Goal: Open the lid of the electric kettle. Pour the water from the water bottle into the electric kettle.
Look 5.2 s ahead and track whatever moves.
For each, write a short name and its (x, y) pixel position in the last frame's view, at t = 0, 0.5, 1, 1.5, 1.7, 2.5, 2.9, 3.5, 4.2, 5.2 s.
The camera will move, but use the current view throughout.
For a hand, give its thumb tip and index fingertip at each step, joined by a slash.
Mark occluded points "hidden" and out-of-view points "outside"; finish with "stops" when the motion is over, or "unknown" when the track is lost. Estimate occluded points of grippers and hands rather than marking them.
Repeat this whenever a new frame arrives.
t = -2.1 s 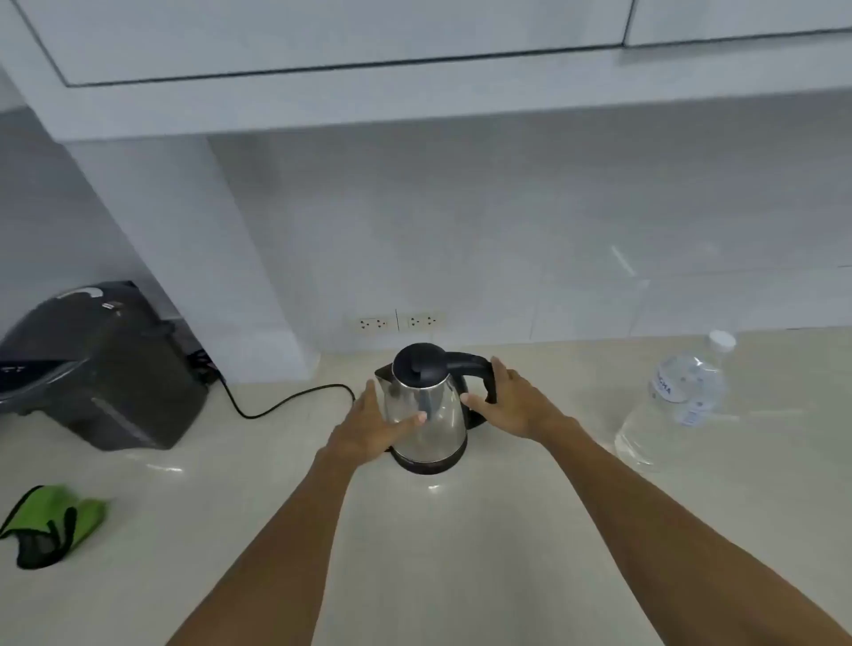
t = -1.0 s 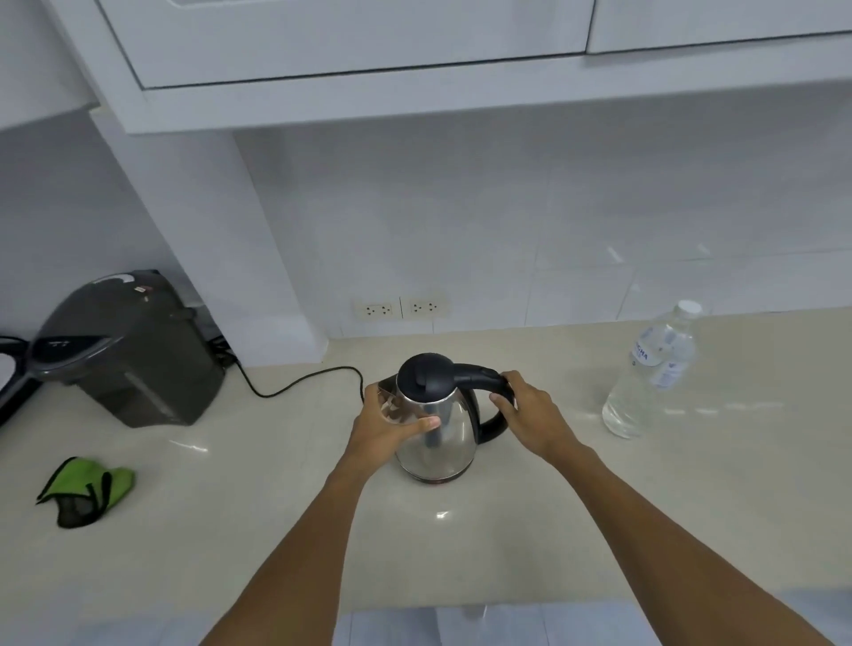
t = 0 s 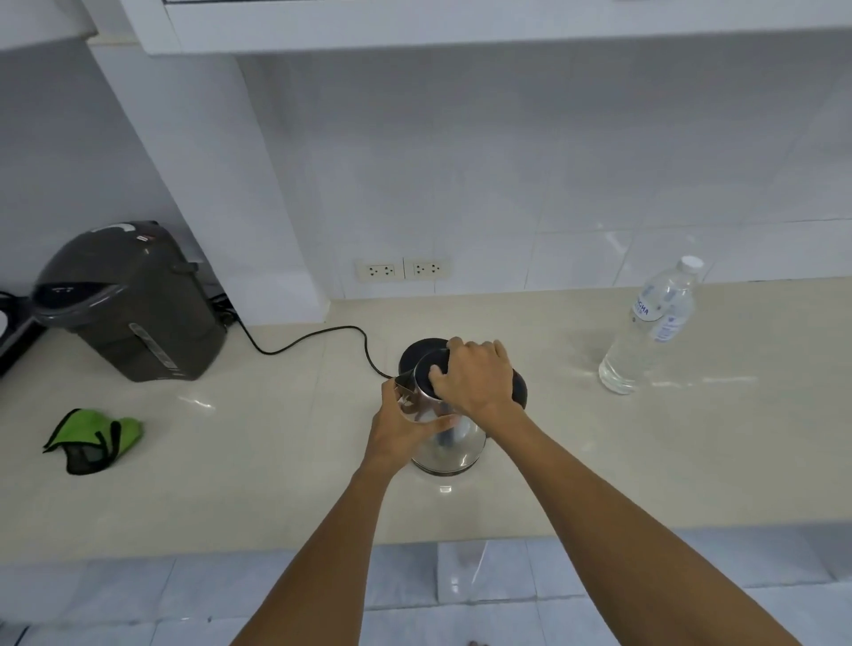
clear plastic water bottle: (648, 329) (648, 329) (648, 329) (648, 329) (648, 329) (648, 329) (663, 321) (683, 342) (636, 479) (350, 432)
white bottle cap: (691, 264) (691, 264) (691, 264) (691, 264) (691, 264) hidden hidden hidden hidden (507, 347)
left hand: (459, 417)/(414, 380) (459, 419)/(412, 380) (450, 425)/(411, 389) (526, 363)/(461, 308) (627, 341)/(546, 278) (728, 307)/(650, 272) (704, 323)/(644, 287) (705, 351)/(688, 307) (673, 476)/(638, 407) (392, 443)/(376, 372)
right hand: (438, 364)/(458, 355) (467, 338)/(459, 337) (531, 360)/(525, 357) (593, 345)/(598, 333) (649, 315)/(658, 299) (691, 252)/(695, 246) (681, 254)/(705, 258) (715, 258)/(731, 262) (666, 333)/(754, 372) (500, 355)/(479, 338)

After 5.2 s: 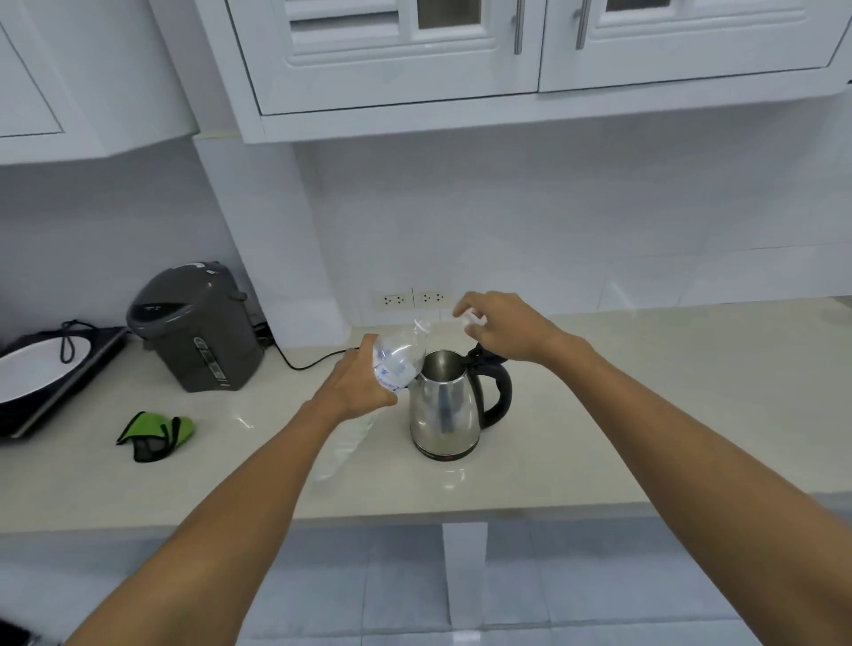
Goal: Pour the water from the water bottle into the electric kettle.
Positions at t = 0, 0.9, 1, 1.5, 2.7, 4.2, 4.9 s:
clear plastic water bottle: (366, 400) (347, 391) (343, 391) (341, 386) (343, 390) (372, 394) (408, 409)
white bottle cap: (475, 320) (491, 342) (491, 343) (490, 342) (501, 344) (489, 339) (453, 325)
left hand: (397, 400)/(385, 350) (371, 398)/(371, 353) (370, 398)/(371, 353) (369, 394)/(373, 349) (370, 400)/(375, 350) (389, 400)/(387, 351) (434, 407)/(415, 357)
right hand: (471, 326)/(457, 317) (492, 346)/(473, 334) (492, 347)/(473, 335) (490, 347)/(472, 334) (499, 349)/(482, 334) (490, 346)/(480, 335) (463, 331)/(449, 321)

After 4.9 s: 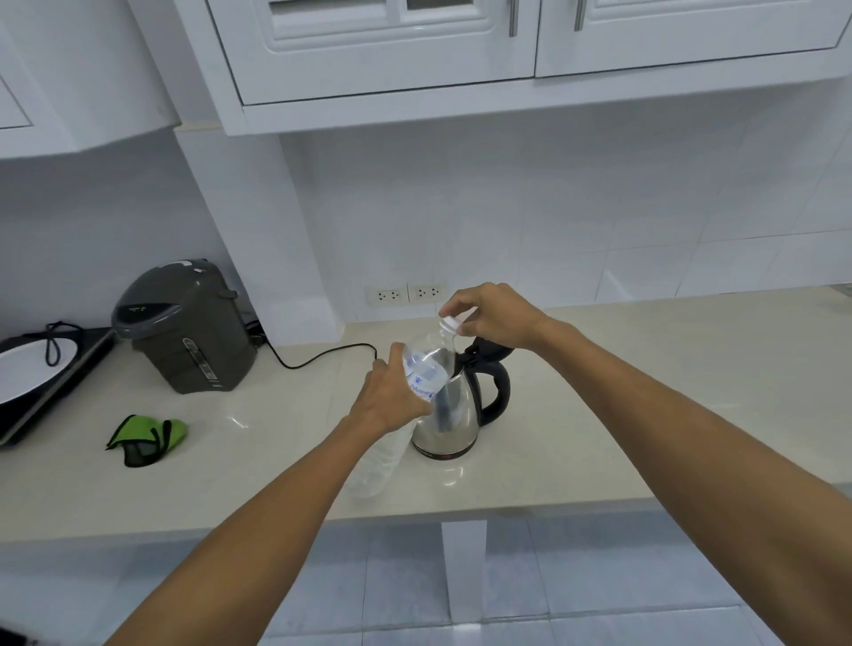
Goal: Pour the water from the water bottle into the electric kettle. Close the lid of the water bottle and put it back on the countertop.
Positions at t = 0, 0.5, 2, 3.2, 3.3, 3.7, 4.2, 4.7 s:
clear plastic water bottle: (405, 410) (419, 414) (488, 420) (603, 342) (600, 340) (604, 342) (597, 340) (597, 340)
white bottle cap: (450, 324) (464, 331) hidden (619, 287) stops
left hand: (431, 407)/(411, 357) (449, 420)/(428, 365) (522, 428)/(491, 368) (630, 340)/(590, 315) (628, 338)/(588, 314) (633, 343)/(588, 317) (610, 337)/(576, 307) (483, 383)/(446, 340)
right hand: (460, 330)/(446, 319) (478, 340)/(456, 329) (541, 327)/(558, 336) (612, 292)/(623, 290) (609, 289)/(619, 287) (605, 299)/(616, 290) (610, 306)/(631, 271) (519, 355)/(539, 318)

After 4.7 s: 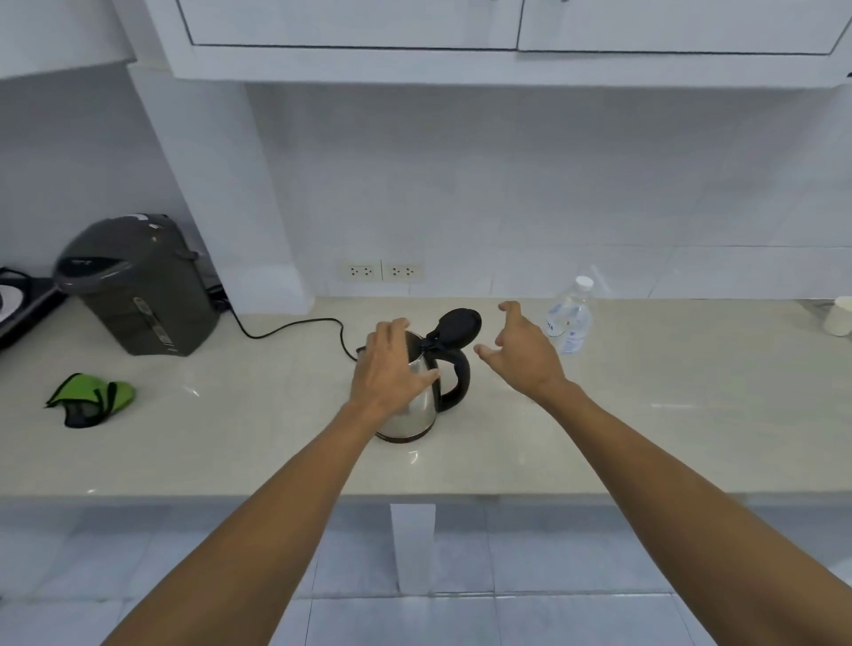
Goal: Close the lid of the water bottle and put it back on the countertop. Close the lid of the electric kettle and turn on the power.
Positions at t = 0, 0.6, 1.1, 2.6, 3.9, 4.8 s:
steel electric kettle with black lid and handle: (411, 404) (411, 404) (400, 385) (400, 385) (397, 313) (403, 319)
left hand: (438, 372)/(404, 324) (399, 379)/(371, 336) (400, 376)/(378, 341) (392, 377)/(368, 342) (388, 297)/(374, 284) (398, 307)/(381, 295)
right hand: (477, 347)/(502, 310) (461, 346)/(477, 304) (415, 336)/(415, 290) (410, 375)/(420, 325) (445, 289)/(453, 287) (446, 301)/(451, 297)

